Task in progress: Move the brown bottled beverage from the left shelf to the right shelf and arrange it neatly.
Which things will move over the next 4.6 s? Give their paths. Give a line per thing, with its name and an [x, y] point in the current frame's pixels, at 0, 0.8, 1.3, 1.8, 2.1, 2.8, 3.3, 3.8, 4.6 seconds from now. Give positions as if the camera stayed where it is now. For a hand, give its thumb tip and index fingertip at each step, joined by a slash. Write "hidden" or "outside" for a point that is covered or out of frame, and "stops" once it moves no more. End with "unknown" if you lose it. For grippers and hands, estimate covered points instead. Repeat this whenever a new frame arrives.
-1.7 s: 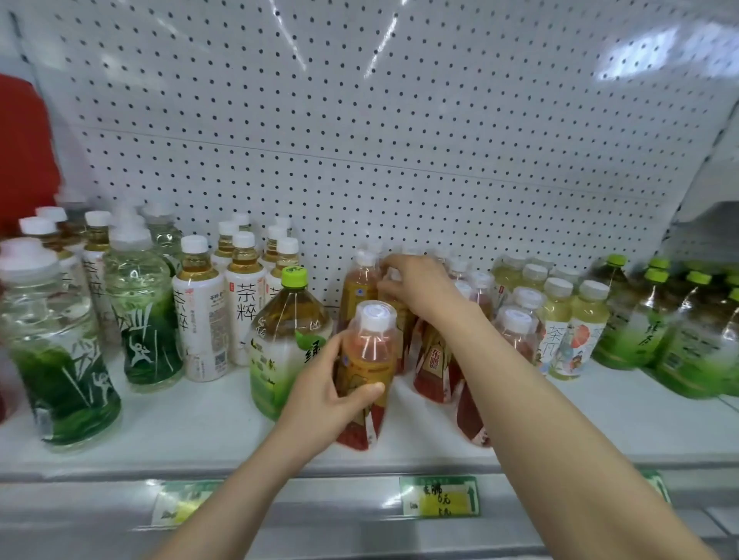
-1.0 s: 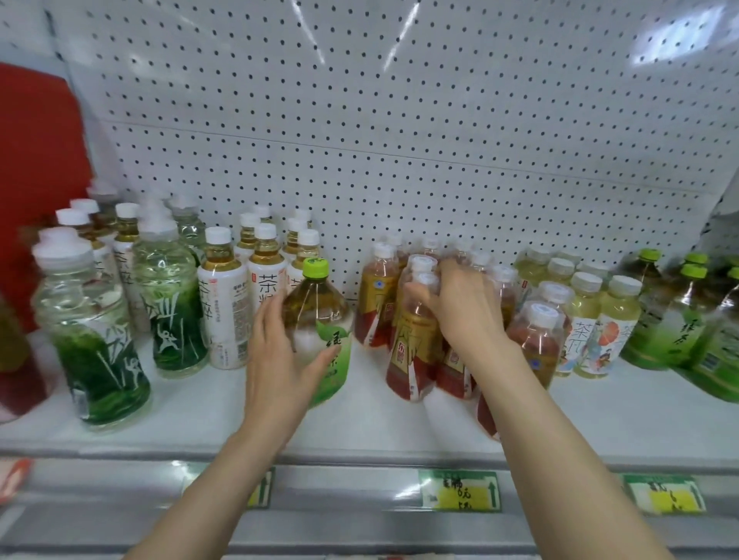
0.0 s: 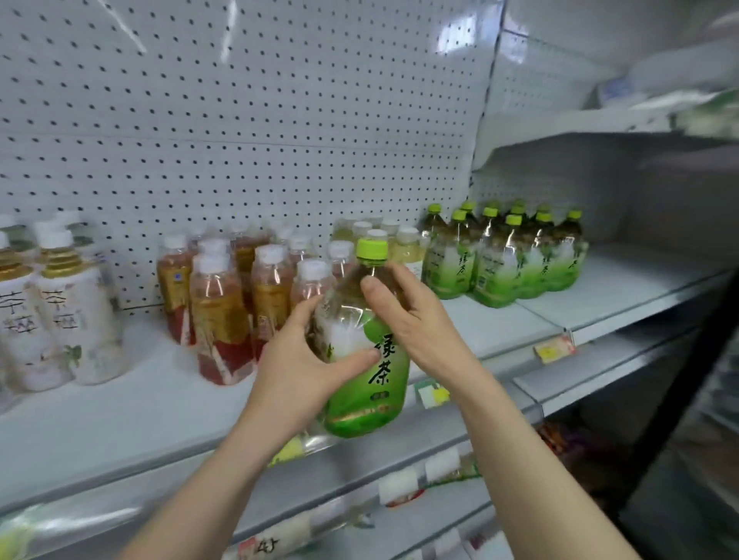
large green tea bottle: [363, 344] [470, 273] [476, 266] [463, 254] stops
brown drink bottle with gold label: [177, 289] [177, 289] [177, 289] [177, 289] [177, 289] [177, 289] [202, 279] [190, 287] [209, 281]
left hand: [379, 358]/[338, 295] [489, 279]/[449, 255] [494, 269]/[453, 243] [467, 290]/[446, 257] [355, 295]/[345, 266] [168, 236]/[158, 209] [219, 240]/[217, 226] [199, 249]/[197, 223] [213, 244]/[217, 222]
right hand: [363, 281]/[354, 279] [501, 236]/[525, 211] [504, 238]/[522, 224] [505, 239]/[525, 225] [402, 254]/[401, 231] [289, 219]/[292, 217] [276, 233]/[278, 227] [253, 227]/[260, 227] [253, 227]/[254, 220]

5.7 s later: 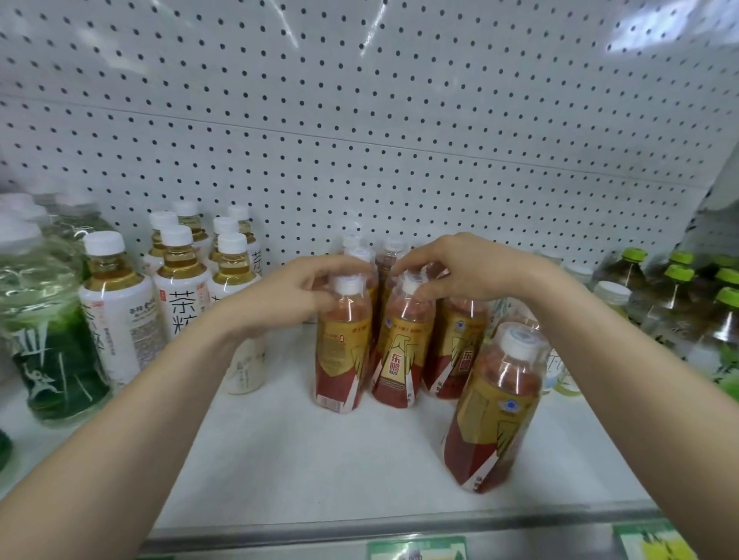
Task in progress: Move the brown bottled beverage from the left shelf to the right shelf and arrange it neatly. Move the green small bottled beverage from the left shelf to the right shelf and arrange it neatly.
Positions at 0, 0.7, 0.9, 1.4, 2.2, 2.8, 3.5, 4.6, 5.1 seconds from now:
brown drink bottle with gold label: [343, 346] [338, 340] [336, 341] [358, 339] [354, 328] stops
brown drink bottle with gold label: [401, 344] [387, 341] [411, 313] stops
brown drink bottle with gold label: [493, 410] [493, 410] [493, 410] [493, 410] [435, 399] [401, 382] [430, 376] [374, 399] [374, 399]
brown drink bottle with gold label: [514, 318] [514, 318] [514, 318] [514, 318] [514, 393] [481, 374] [481, 374] [458, 395] [458, 395]
brown drink bottle with gold label: [456, 344] [456, 344] [456, 344] [455, 338] [467, 317] [467, 317] [467, 317] hidden hidden
small green sports-cap bottle: [44, 329] [44, 329] [44, 329] [44, 329] [44, 329] [44, 329] [44, 329] [44, 329] [50, 366]
left hand: [347, 302]/[377, 270] [349, 298]/[358, 255] [350, 303]/[356, 253] [370, 301]/[375, 255] [462, 361]/[459, 303] [424, 338]/[424, 284] [448, 379]/[442, 287] outside outside
right hand: [412, 295]/[390, 271] [395, 295]/[372, 275] [421, 263]/[415, 242] [456, 289]/[449, 269] [516, 327]/[518, 298] [481, 325]/[480, 292] [488, 319]/[488, 291] outside/[19, 189] outside/[2, 230]

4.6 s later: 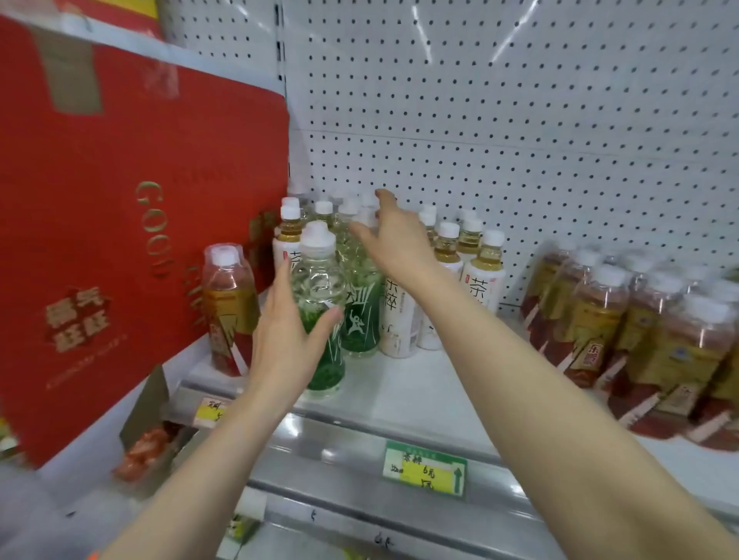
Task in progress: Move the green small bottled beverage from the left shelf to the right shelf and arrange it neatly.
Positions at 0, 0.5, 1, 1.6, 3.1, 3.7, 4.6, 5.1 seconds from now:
brown drink bottle with gold label: [672, 369] [672, 369] [672, 369] [672, 369] [672, 369] [691, 372] [687, 369] [685, 368]
brown drink bottle with gold label: [230, 312] [230, 312] [230, 312] [230, 312] [607, 353] [609, 358] [624, 353] [624, 353]
small green sports-cap bottle: [319, 309] [310, 314] [343, 312] [343, 295] [319, 254] stops
small green sports-cap bottle: [361, 289] [380, 313] [450, 325] [448, 333] [361, 299] stops
white-label tea bottle: [400, 306] [400, 306] [400, 306] [400, 306] [400, 306] [400, 306] [400, 306] [402, 291]
white-label tea bottle: [482, 281] [482, 281] [482, 281] [482, 281] [482, 281] [482, 281] [482, 281] [473, 296]
left hand: [344, 307]/[287, 252] [336, 310]/[296, 259] [363, 305]/[325, 250] [368, 285]/[323, 241] [542, 327]/[533, 278] [621, 395]/[590, 337] [377, 268]/[380, 238] [415, 227]/[422, 203]
right hand: [349, 221]/[375, 194] [359, 244]/[384, 220] [456, 266]/[474, 248] [442, 275]/[452, 256] [599, 307]/[607, 277] [699, 300]/[699, 271] [505, 250]/[519, 213] [466, 242]/[479, 237]

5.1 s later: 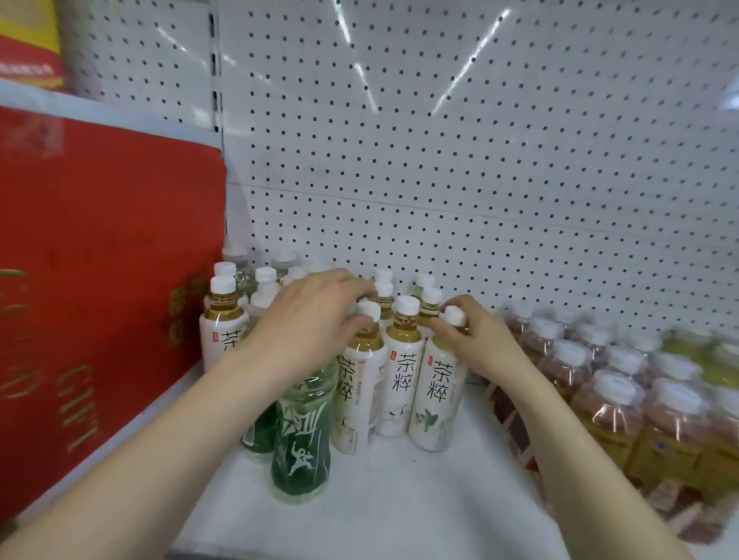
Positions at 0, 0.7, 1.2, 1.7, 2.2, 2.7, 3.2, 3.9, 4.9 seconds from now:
white-label tea bottle: [359, 381] [358, 396] [358, 396] [361, 397] [439, 418] [422, 418] [413, 422] [453, 440] [441, 407]
white-label tea bottle: [398, 369] [396, 379] [379, 385] stops
white-label tea bottle: [439, 381] [447, 387] [420, 379] stops
white-label tea bottle: [223, 329] [223, 329] [223, 329] [223, 329] [223, 329] [223, 329] [216, 350] [377, 469] [382, 408]
left hand: [373, 312]/[380, 282] [407, 314]/[410, 301] [382, 292]/[380, 256] [335, 340]/[321, 293] [341, 380]/[288, 313] [308, 375]/[276, 321] [236, 345]/[201, 306] [406, 472]/[371, 380] [353, 409]/[357, 360]
right hand: [428, 319]/[440, 312] [435, 330]/[442, 318] [423, 309]/[439, 275] [363, 340]/[373, 324] [439, 359]/[464, 333] [428, 372]/[446, 349] [426, 370]/[443, 351] [439, 377]/[446, 354] [448, 381]/[475, 347]

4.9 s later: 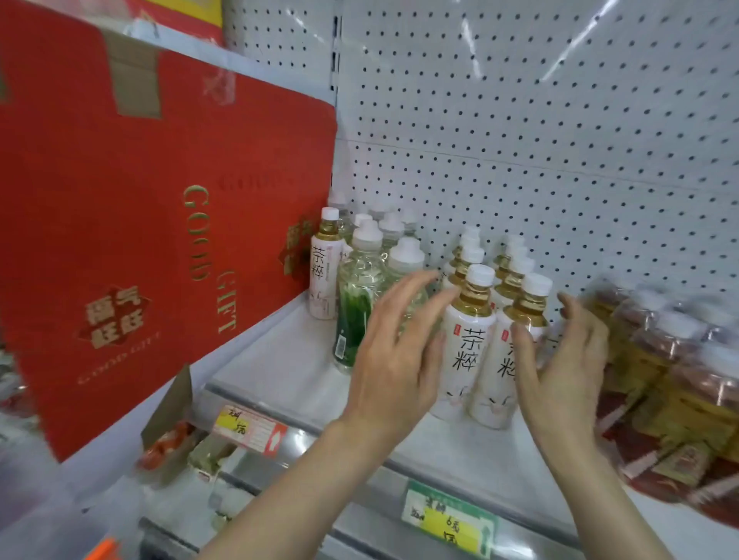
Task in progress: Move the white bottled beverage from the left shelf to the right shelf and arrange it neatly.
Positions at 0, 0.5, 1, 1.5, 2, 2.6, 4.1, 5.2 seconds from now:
small green sports-cap bottle: [359, 298] [359, 298] [359, 298] [359, 298] [359, 298] [355, 299] [371, 325] [333, 276]
small green sports-cap bottle: [402, 283] [402, 283] [402, 283] [402, 283] [398, 324] [282, 297] [308, 252] [308, 252]
white-label tea bottle: [326, 266] [325, 260] [294, 300] [485, 384] [521, 387] [510, 378] stops
white-label tea bottle: [359, 225] [359, 225] [359, 225] [359, 225] [359, 225] [359, 225] [350, 274] [310, 329]
left hand: [434, 321]/[443, 278] [341, 252]/[321, 232] [305, 291]/[286, 251] [516, 398]/[487, 322] [419, 340]/[371, 270] [307, 310]/[262, 255] [362, 236]/[363, 221] [323, 287]/[325, 278]
right hand: [526, 323]/[560, 297] [419, 310]/[440, 286] [429, 323]/[436, 299] [472, 329]/[479, 313] [518, 321]/[527, 313] [349, 278]/[386, 238] [356, 302]/[405, 266] [469, 307]/[490, 277]

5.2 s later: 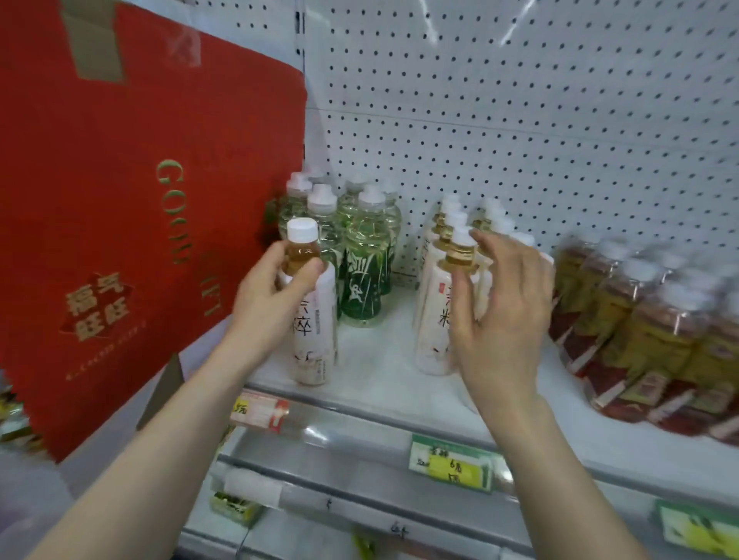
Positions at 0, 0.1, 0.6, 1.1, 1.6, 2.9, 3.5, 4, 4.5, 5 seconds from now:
small green sports-cap bottle: [327, 237] [327, 237] [327, 237] [327, 237] [327, 237] [327, 237] [311, 244] [294, 240] [293, 250] [290, 245]
small green sports-cap bottle: [294, 208] [294, 208] [294, 208] [294, 208] [294, 208] [312, 208] [312, 191] stops
small green sports-cap bottle: [365, 256] [365, 256] [365, 256] [365, 256] [365, 256] [365, 256] [360, 251] [340, 248] [337, 254] [334, 253]
white-label tea bottle: [307, 304] [354, 308] [439, 328] [436, 325] [437, 328] [453, 346] stops
left hand: [318, 260]/[317, 250] [368, 266]/[364, 254] [478, 320]/[451, 265] [465, 322]/[439, 265] [458, 329]/[427, 261] [321, 189]/[320, 165] [326, 259]/[313, 206] [316, 249]/[294, 204] [302, 236]/[285, 203] [302, 233]/[293, 199]
right hand: [465, 266]/[484, 236] [510, 272]/[541, 247] [507, 285]/[519, 269] [494, 285]/[501, 273] [535, 257]/[540, 244] [346, 187]/[353, 182] [351, 217]/[350, 209] [335, 210]/[343, 196] [334, 205]/[340, 188] [330, 205]/[340, 192]

